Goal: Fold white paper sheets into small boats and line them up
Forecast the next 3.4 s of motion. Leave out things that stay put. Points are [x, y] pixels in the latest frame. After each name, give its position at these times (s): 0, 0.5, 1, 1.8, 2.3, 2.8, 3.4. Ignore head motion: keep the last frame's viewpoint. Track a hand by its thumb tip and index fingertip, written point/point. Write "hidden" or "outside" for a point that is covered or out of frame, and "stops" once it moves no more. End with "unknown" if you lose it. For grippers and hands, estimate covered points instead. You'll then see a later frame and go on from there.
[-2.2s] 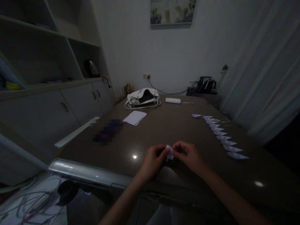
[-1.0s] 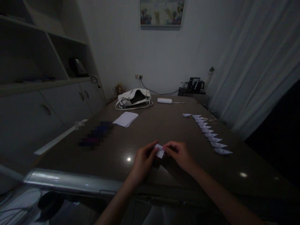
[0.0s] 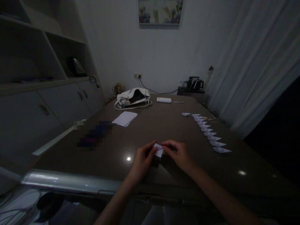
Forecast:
left hand: [157, 148]/[158, 141] [158, 148]/[158, 142] [159, 149]/[159, 143] [160, 149]/[159, 152] [161, 149]/[159, 155] [158, 147]/[158, 152] [161, 149]/[160, 156]
right hand: [162, 147]/[160, 147] [163, 146]/[162, 151] [162, 147]/[163, 152] [161, 149]/[161, 153] [161, 150]/[161, 153] [164, 146]/[164, 150] [162, 149]/[163, 152]

